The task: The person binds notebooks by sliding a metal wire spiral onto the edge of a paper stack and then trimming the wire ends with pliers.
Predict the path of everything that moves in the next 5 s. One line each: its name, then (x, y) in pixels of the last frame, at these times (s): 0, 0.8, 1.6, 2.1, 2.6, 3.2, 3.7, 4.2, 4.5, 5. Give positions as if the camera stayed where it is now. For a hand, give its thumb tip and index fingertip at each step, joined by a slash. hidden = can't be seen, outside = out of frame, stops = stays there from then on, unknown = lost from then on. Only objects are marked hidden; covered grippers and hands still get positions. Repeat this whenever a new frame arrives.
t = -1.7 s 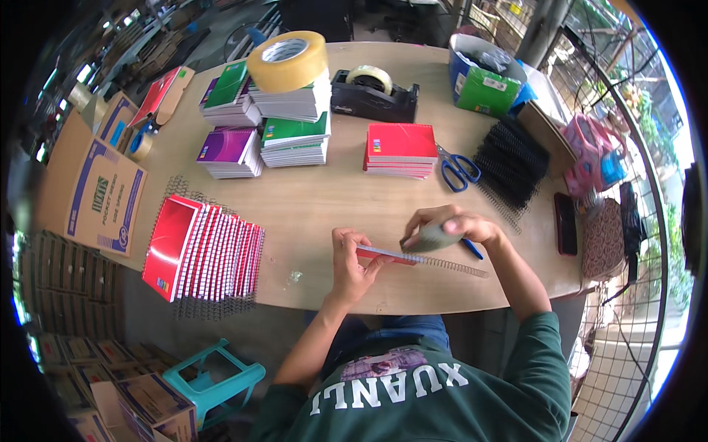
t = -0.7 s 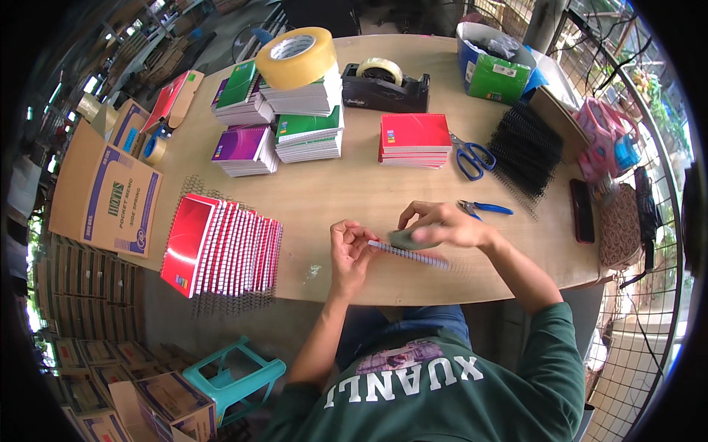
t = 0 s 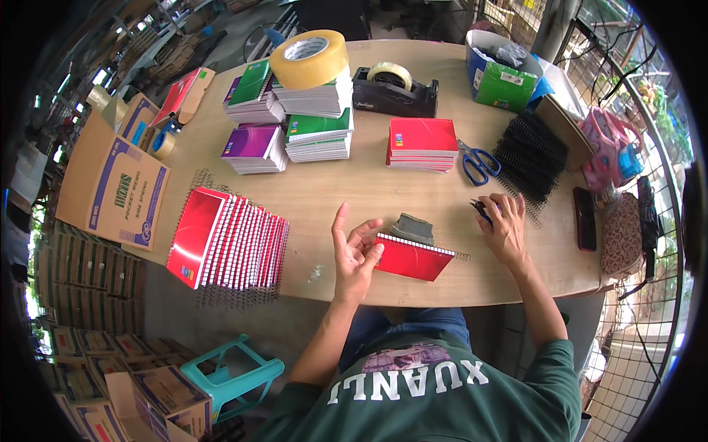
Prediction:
dark green rubber pad: (413, 230) (413, 230) (413, 230) (413, 230) (413, 230) (383, 214) (387, 200) stops
blue-handled pliers: (485, 211) (417, 214) (499, 220) stops
red pocket notebook: (413, 257) (405, 267) (198, 240) (205, 225) (207, 226) (196, 227) stops
red pocket notebook: (423, 135) (423, 135) (423, 135) (423, 135) (423, 135) (423, 133) (396, 157) (399, 245) stops
black wire spiral: (423, 246) (417, 254) (186, 267) (185, 222) (220, 244) hidden hidden hidden hidden hidden
black wire spiral: hidden hidden hidden hidden hidden hidden (536, 192) (454, 233) (453, 230) (459, 244)
left hand: (381, 243)/(349, 206) (379, 246)/(336, 205) (200, 178)/(202, 187) (148, 229)/(141, 205) (164, 244)/(174, 222) (403, 123)/(382, 121) (370, 160)/(353, 135) (396, 242)/(387, 236) stops
right hand: (478, 221)/(483, 199) (418, 237)/(406, 224) (500, 227)/(502, 207) (362, 209)/(348, 183) (219, 174)/(219, 173) (388, 200)/(378, 183) (516, 186)/(522, 185) (448, 235)/(444, 228) (448, 234)/(446, 227) (447, 246)/(446, 240)

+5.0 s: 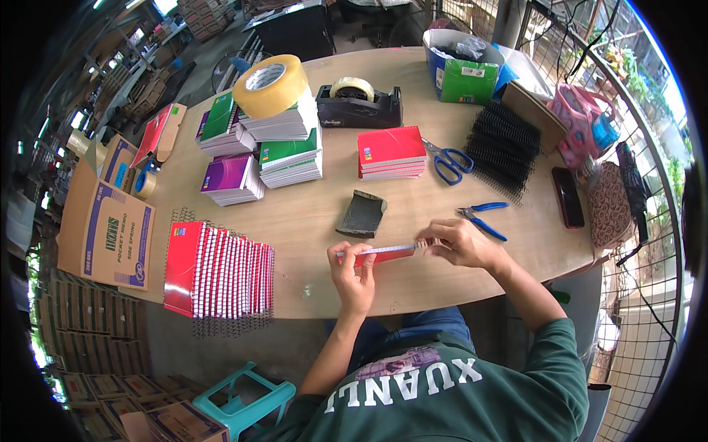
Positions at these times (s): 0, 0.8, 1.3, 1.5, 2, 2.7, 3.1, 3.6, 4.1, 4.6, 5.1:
dark green rubber pad: (362, 214) (373, 211) (426, 247) (420, 248) (431, 241) (402, 247) (398, 252) (383, 237) (390, 243) stops
blue-handled pliers: (481, 215) (481, 215) (481, 215) (481, 215) (481, 215) (481, 215) (481, 215) (481, 215) (431, 232) (395, 247) (469, 205)
red pocket notebook: (381, 255) (378, 263) (383, 261) (390, 263) (392, 264) (398, 263) (395, 268) (397, 266) (394, 270) (390, 272) (160, 271)
black wire spiral: (440, 245) (442, 256) (440, 263) (443, 271) (441, 269) (433, 266) (403, 270) (409, 259) (405, 255) (395, 254) (136, 257)
left hand: (375, 251)/(366, 248) (395, 267)/(356, 255) (397, 264)/(360, 250) (401, 266)/(364, 252) (403, 265)/(369, 253) (400, 262)/(370, 249) (366, 255)/(347, 241) (366, 257)/(342, 234) (367, 260)/(331, 226) (370, 256)/(331, 226) (144, 298)/(129, 283)
right hand: (428, 250)/(427, 243) (385, 231)/(375, 211) (446, 255)/(431, 251) (451, 254)/(432, 250) (457, 250)/(432, 248) (421, 259)/(409, 241) (424, 259)/(406, 248) (409, 256)/(395, 223) (435, 236)/(427, 213) (412, 259)/(403, 240) (468, 213)/(469, 194)

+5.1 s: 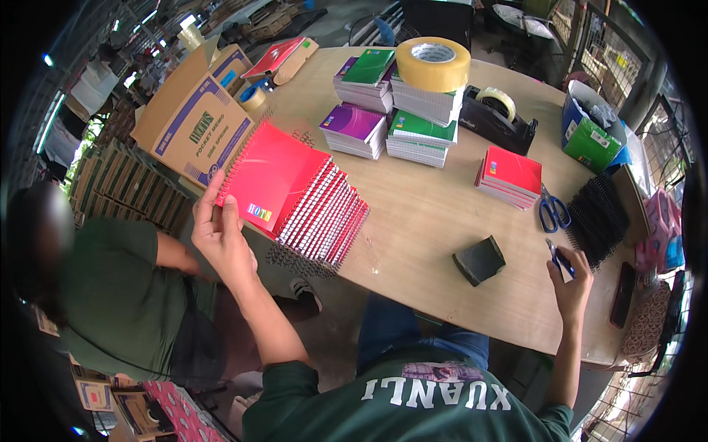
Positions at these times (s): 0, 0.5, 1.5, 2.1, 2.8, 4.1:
dark green rubber pad: (479, 261) (479, 261) (479, 261) (479, 261) (479, 261) (512, 272)
blue-handled pliers: (559, 259) (558, 274) stops
red pocket notebook: (272, 177) (293, 181) stops
red pocket notebook: (512, 170) (512, 170) (483, 231) (463, 275) stops
black wire spiral: (242, 152) (278, 161) hidden hidden hidden hidden
black wire spiral: hidden hidden (587, 255) (511, 285) (512, 290) (516, 293)
left hand: (230, 194)/(220, 174) (255, 197)/(246, 179) (449, 219)/(450, 188) (457, 270)/(449, 262) (457, 269)/(448, 261) (469, 283)/(446, 256)
right hand: (552, 265)/(561, 250) (514, 294)/(529, 263) (597, 251)/(603, 234) (501, 284)/(500, 275) (498, 287)/(498, 273) (526, 276)/(495, 269)

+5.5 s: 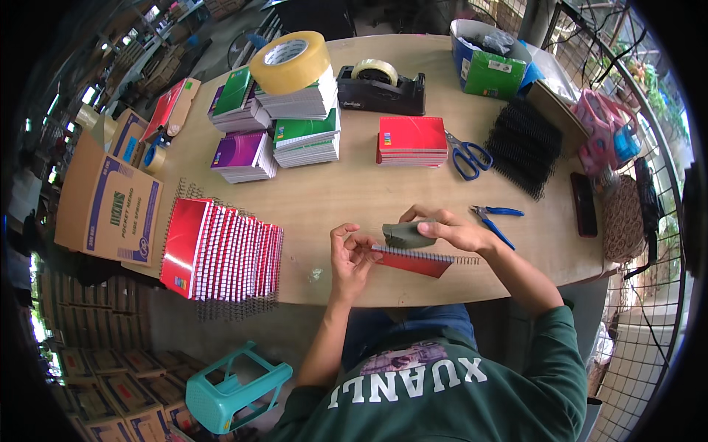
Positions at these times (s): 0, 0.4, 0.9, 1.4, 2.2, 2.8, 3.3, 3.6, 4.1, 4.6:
dark green rubber pad: (407, 234) (413, 222) (433, 223) (433, 223) (433, 223) (433, 223) (402, 204) stops
blue-handled pliers: (492, 219) (492, 219) (488, 216) (418, 226) (477, 202) (469, 225) (492, 217) stops
red pocket notebook: (413, 261) (418, 254) (414, 255) (407, 261) (178, 248) (196, 250) (183, 246) stops
red pocket notebook: (412, 134) (412, 134) (412, 134) (412, 134) (412, 134) (412, 134) (412, 134) (407, 133) (390, 237) (400, 262)
black wire spiral: (427, 255) (430, 247) (423, 239) (418, 247) (163, 226) hidden hidden hidden hidden hidden
black wire spiral: hidden hidden hidden hidden hidden hidden hidden hidden (529, 182) (453, 254)
left hand: (380, 249)/(357, 225) (386, 249)/(364, 222) (384, 246)/(359, 217) (381, 245)/(347, 207) (114, 279)/(104, 257) (205, 202)/(215, 202) (391, 164)/(376, 146) (383, 129)/(368, 126) (348, 240)/(346, 215) (390, 263)/(377, 257)
right hand: (411, 236)/(411, 242) (421, 230)/(414, 224) (487, 226)/(500, 200) (430, 230)/(411, 214) (483, 200)/(484, 180) (484, 225)/(486, 204) (420, 235)/(408, 204) (505, 180)/(509, 172) (525, 177)/(525, 169) (444, 257)/(436, 248)

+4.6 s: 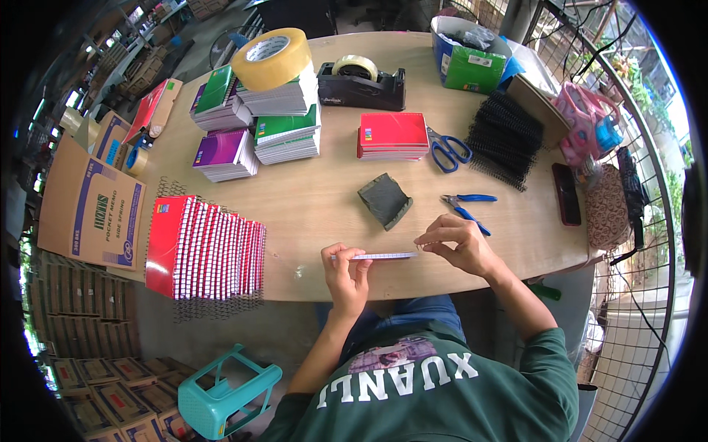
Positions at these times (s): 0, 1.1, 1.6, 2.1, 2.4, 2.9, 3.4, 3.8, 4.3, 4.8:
dark green rubber pad: (385, 201) (385, 201) (415, 216) (412, 230) (415, 240) (390, 227) (386, 233) (378, 226) stops
blue-handled pliers: (465, 206) (465, 206) (465, 206) (465, 206) (465, 206) (465, 206) (465, 206) (460, 207) (427, 206) (397, 240)
black wire spiral: (436, 245) (447, 246) (438, 250) (443, 268) (430, 260) (412, 255) (408, 252) (398, 244) (399, 247) (397, 239)
left hand: (373, 257)/(360, 252) (371, 254)/(359, 250) (387, 258)/(351, 245) (393, 257)/(357, 242) (393, 257)/(357, 241) (376, 251)/(345, 233) (358, 245)/(331, 220) (360, 250)/(323, 207) (365, 248)/(325, 206) (368, 249)/(340, 211)
right hand: (426, 248)/(418, 240) (413, 260)/(411, 244) (428, 232)/(408, 221) (420, 252)/(410, 241) (411, 247)/(401, 239) (396, 239)/(393, 229) (392, 231)/(380, 233) (463, 216)/(471, 192) (414, 229)/(392, 211) (411, 240)/(403, 221)

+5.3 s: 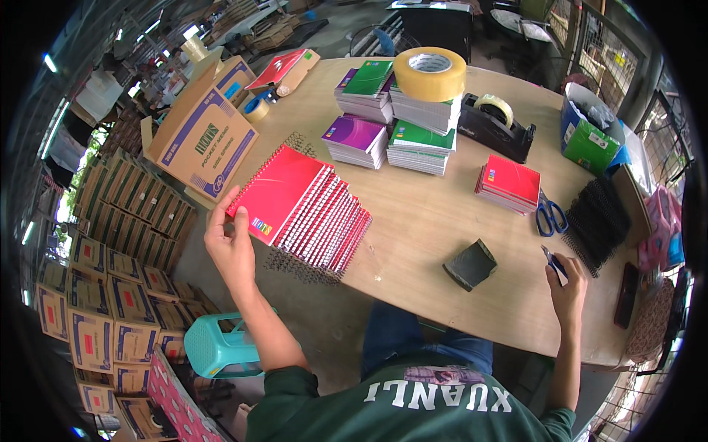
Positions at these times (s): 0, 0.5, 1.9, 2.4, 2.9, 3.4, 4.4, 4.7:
dark green rubber pad: (470, 265) (470, 265) (470, 265) (470, 265) (470, 265) (501, 227) (519, 277) (521, 269)
blue-handled pliers: (554, 264) (563, 286) stops
red pocket notebook: (511, 178) (511, 178) (482, 279) (484, 280) (491, 280) (479, 282) (486, 277) (488, 278)
black wire spiral: hidden hidden (527, 283) (523, 291) (530, 294) (519, 302) (525, 297) (525, 294)
left hand: (243, 205)/(235, 188) (484, 188)/(472, 167) (472, 274)/(464, 265) (475, 273)/(465, 265) (476, 275)/(475, 269) (473, 281)/(463, 267) (490, 280)/(477, 256) (490, 281)/(478, 256)
right hand: (550, 269)/(558, 255) (523, 251)/(533, 236) (524, 282)/(524, 275) (514, 295)/(517, 285) (505, 265)/(507, 242) (493, 243)/(510, 211) (534, 287)/(520, 271) (524, 281)/(514, 266)

